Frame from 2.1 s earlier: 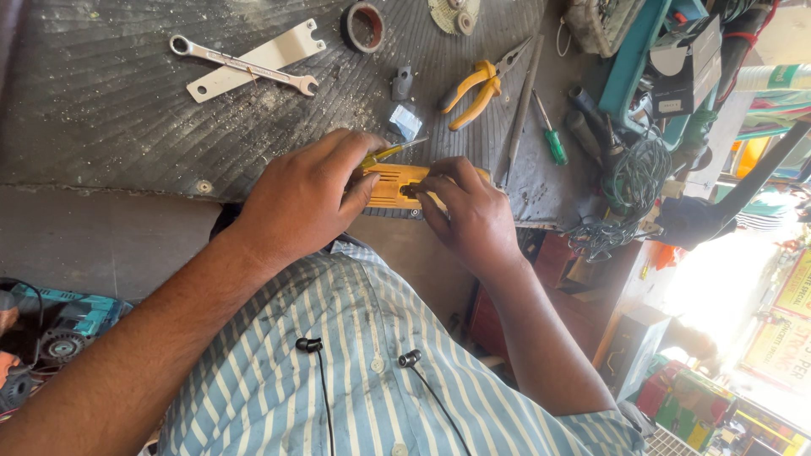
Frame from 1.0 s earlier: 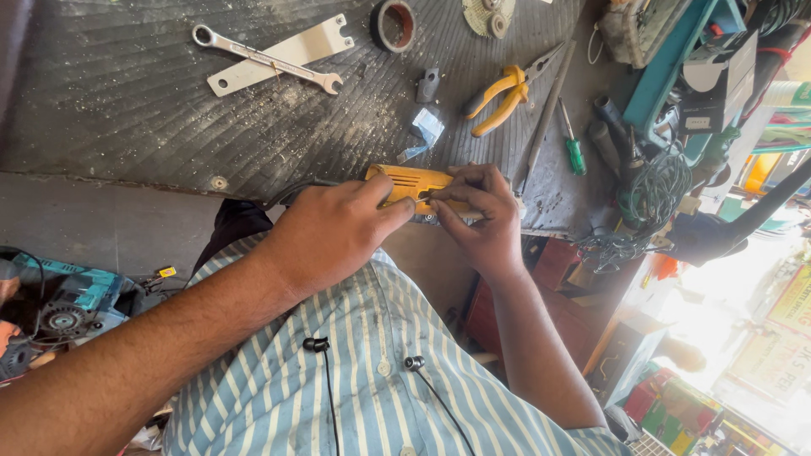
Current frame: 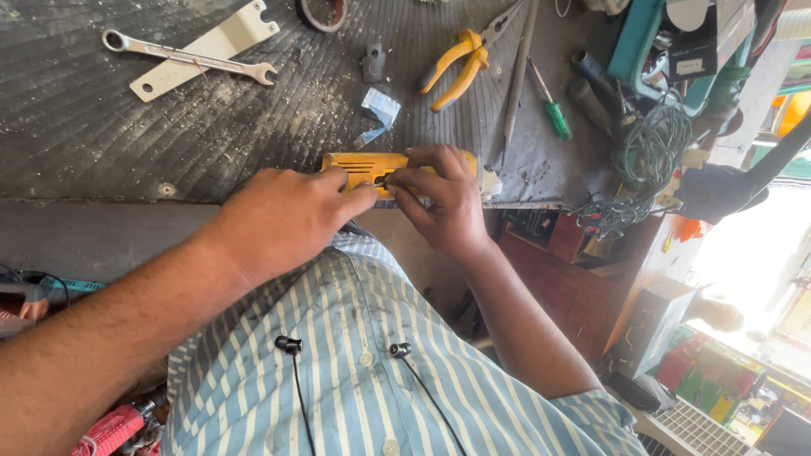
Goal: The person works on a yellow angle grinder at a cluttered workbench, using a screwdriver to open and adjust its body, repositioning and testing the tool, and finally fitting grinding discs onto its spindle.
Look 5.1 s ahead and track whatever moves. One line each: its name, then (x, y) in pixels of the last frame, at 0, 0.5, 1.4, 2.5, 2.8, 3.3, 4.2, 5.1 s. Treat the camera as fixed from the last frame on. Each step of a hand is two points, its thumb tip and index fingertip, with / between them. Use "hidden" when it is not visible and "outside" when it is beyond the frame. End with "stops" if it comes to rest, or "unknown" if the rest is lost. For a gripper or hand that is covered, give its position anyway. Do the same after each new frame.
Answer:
yellow angle grinder: (399, 175) (412, 180) (474, 169) (645, 236) (588, 185) (552, 185) (537, 191) (609, 141)
black power cord: hidden hidden hidden hidden (644, 309) (724, 274) (758, 222) (755, 192)
left hand: (341, 211)/(365, 189) (344, 207)/(360, 188) (436, 214)/(391, 179) (593, 330)/(585, 293) (549, 279)/(549, 264) (550, 207)/(548, 196) (545, 199)/(531, 200) (586, 212)/(579, 194)
right hand: (397, 191)/(397, 176) (416, 198)/(429, 160) (517, 240)/(546, 221) (706, 308)/(672, 232) (629, 309)/(655, 279) (723, 264)/(731, 259) (758, 217)/(753, 216) (747, 177)/(740, 178)

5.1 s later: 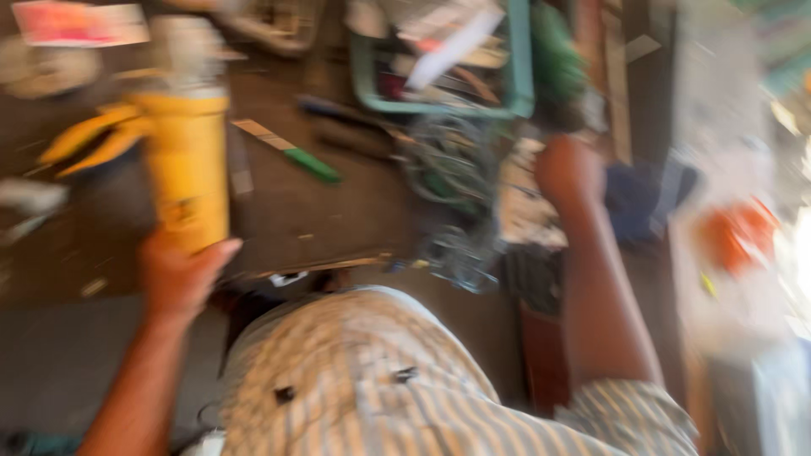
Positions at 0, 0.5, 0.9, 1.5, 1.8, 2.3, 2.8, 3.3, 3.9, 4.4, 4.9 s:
yellow angle grinder: (188, 146) (201, 140) (209, 226) (200, 233) (198, 226) (197, 230) (194, 237) (172, 147) (225, 93) outside outside
black power cord: (554, 162) (538, 142) (567, 220) (589, 235) (542, 263) (556, 245) (548, 236) (542, 215) hidden hidden hidden
left hand: (236, 237)/(212, 218) (237, 225)/(207, 201) (231, 229)/(224, 244) (216, 231)/(215, 241) (219, 233)/(219, 244) (216, 234)/(214, 244) (209, 242)/(211, 239) (229, 235)/(198, 214) (296, 230)/(272, 205) (796, 406)/outside (809, 419)/outside
right hand: (542, 149)/(546, 154) (524, 143)/(531, 140) (560, 214)/(563, 210) (584, 215)/(590, 209) (530, 252)/(529, 250) (547, 234)/(551, 231) (542, 232)/(545, 231) (533, 217)/(541, 213) (533, 214)/(536, 214) (538, 221)/(537, 224) (536, 223)/(534, 226)

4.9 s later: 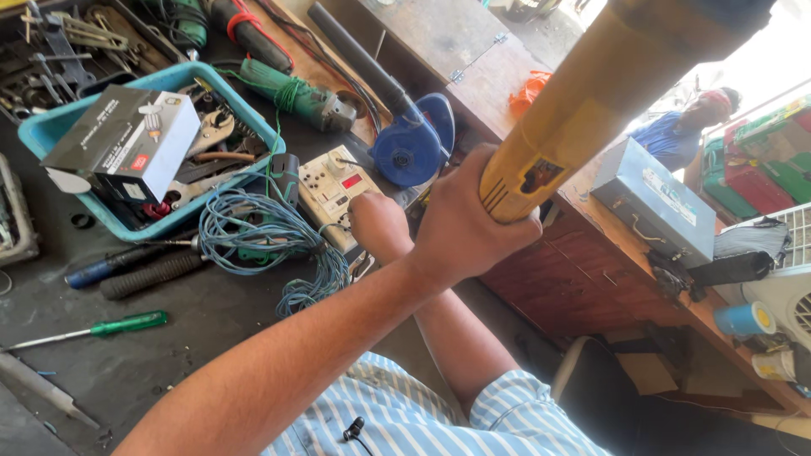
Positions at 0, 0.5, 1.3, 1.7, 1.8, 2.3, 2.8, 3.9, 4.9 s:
yellow angle grinder: (602, 89) (562, 79) (549, 80) (592, 112) (583, 118) (286, 131) outside hidden outside
black power cord: hidden hidden (399, 276) (383, 290) (389, 289) (377, 242) (366, 198) hidden outside
left hand: (536, 211)/(514, 161) (519, 193)/(498, 149) (503, 217)/(510, 179) (456, 255)/(491, 243) (461, 252)/(496, 236) (339, 216)/(302, 195) outside outside outside
right hand: (352, 214)/(355, 216) (355, 216)/(356, 217) (361, 217)/(360, 217) (361, 208)/(366, 208) (359, 206)/(366, 206) (362, 209)/(369, 208) (356, 202)/(362, 197) outside outside

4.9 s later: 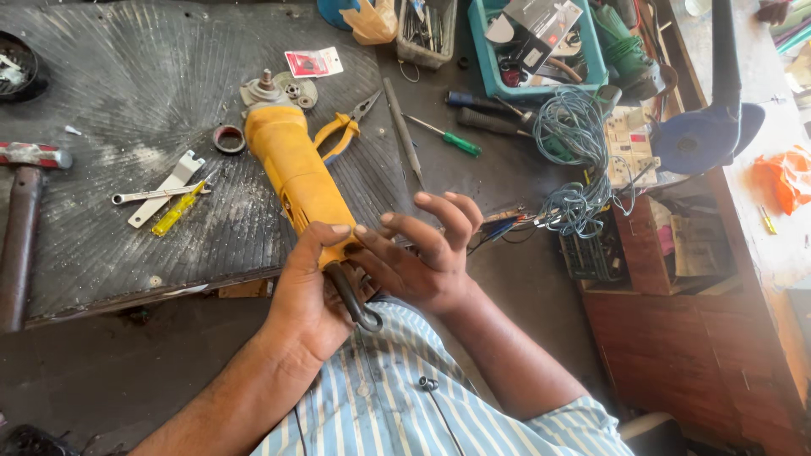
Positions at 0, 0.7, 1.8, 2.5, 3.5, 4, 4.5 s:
yellow angle grinder: (294, 171) (401, 215) (353, 200) (336, 194) (340, 194) (346, 194) (351, 192)
small black brush cover: (285, 153) (285, 153) (285, 153) (268, 155) (323, 212) (329, 216) (332, 215)
left hand: (337, 233)/(357, 231) (356, 285)/(346, 246) (303, 245)/(294, 200) (279, 150)/(267, 146) (310, 231)/(294, 202) (323, 220)/(299, 205) (316, 212)/(297, 199)
right hand: (356, 253)/(366, 237) (450, 212)/(431, 197) (451, 194)/(444, 188) (356, 221)/(344, 170) (327, 217)/(319, 201) (331, 218)/(326, 193) (334, 213)/(328, 192)

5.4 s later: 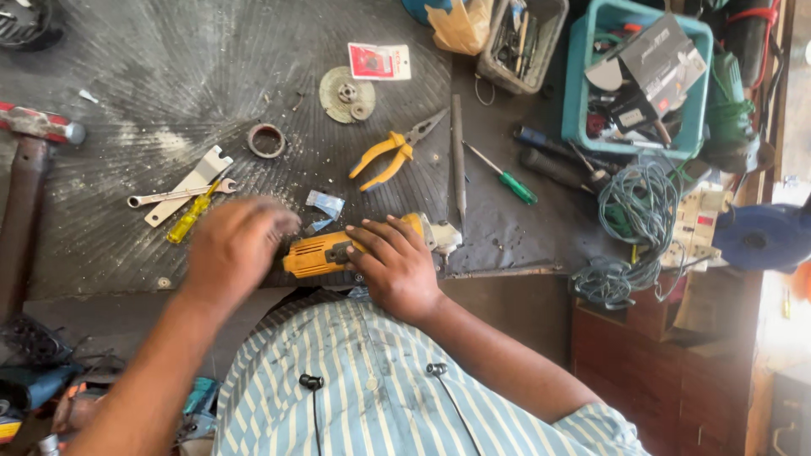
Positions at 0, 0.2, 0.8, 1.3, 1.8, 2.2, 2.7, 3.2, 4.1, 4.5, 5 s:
yellow angle grinder: (367, 246) (374, 244) (376, 242) (375, 245) (376, 247) (371, 251) (360, 261) (379, 246) (386, 243) (370, 248) (376, 249)
green-handled screwdriver: (503, 176) (503, 176) (503, 176) (503, 176) (522, 182) (460, 251) (264, 260) (300, 273) hidden hidden hidden
left hand: (293, 225)/(291, 221) (328, 269)/(324, 259) (331, 261)/(323, 251) (334, 263)/(326, 251) (335, 270)/(326, 254) (333, 277)/(334, 241) (302, 268)/(259, 229) (315, 274)/(284, 260) (348, 287)/(363, 266) (354, 291)/(363, 269) (367, 303)/(369, 270)
right hand: (354, 262)/(352, 249) (352, 267)/(357, 255) (349, 277)/(349, 242) (469, 196)/(481, 184) (528, 197)/(548, 183) (466, 263)/(485, 225) (345, 270)/(343, 247) (336, 272)/(347, 245) (343, 266)/(346, 243) (354, 266)/(352, 243) (357, 266)/(349, 246)

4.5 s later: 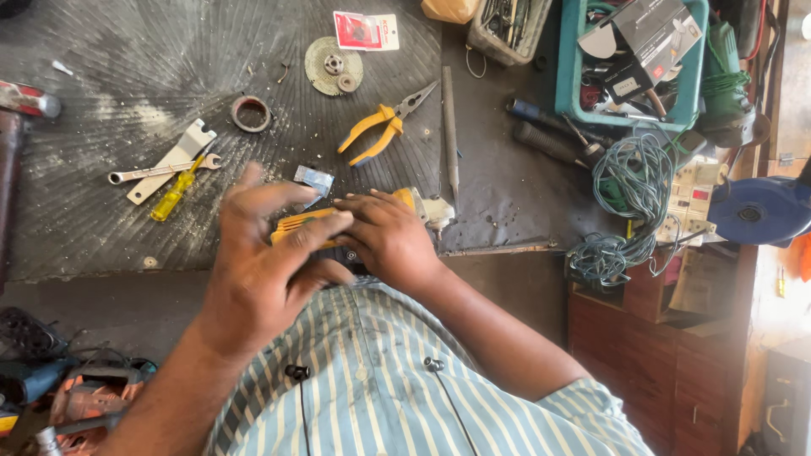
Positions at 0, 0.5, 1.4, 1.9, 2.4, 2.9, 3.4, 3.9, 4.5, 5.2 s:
green-handled screwdriver: hidden hidden hidden (295, 245) (308, 234) (322, 223) hidden hidden (234, 266) (147, 275)
small black brush cover: hidden hidden hidden hidden hidden hidden hidden hidden (329, 227) (330, 244)
left hand: (343, 256)/(351, 231) (356, 267)/(357, 231) (339, 267)/(358, 243) (302, 243)/(318, 240) (331, 250)/(336, 259) (332, 231)/(337, 239) (340, 250)/(343, 254) (344, 236)/(335, 249) (286, 252)/(286, 267) (255, 237)/(249, 227)
right hand: (346, 239)/(343, 216) (348, 239)/(340, 218) (348, 235)/(338, 214) (340, 240)/(336, 216) (346, 236)/(337, 215) (347, 232)/(342, 214) (352, 253)/(345, 229) (353, 248)/(346, 227) (352, 255)/(360, 240) (457, 200)/(455, 202)

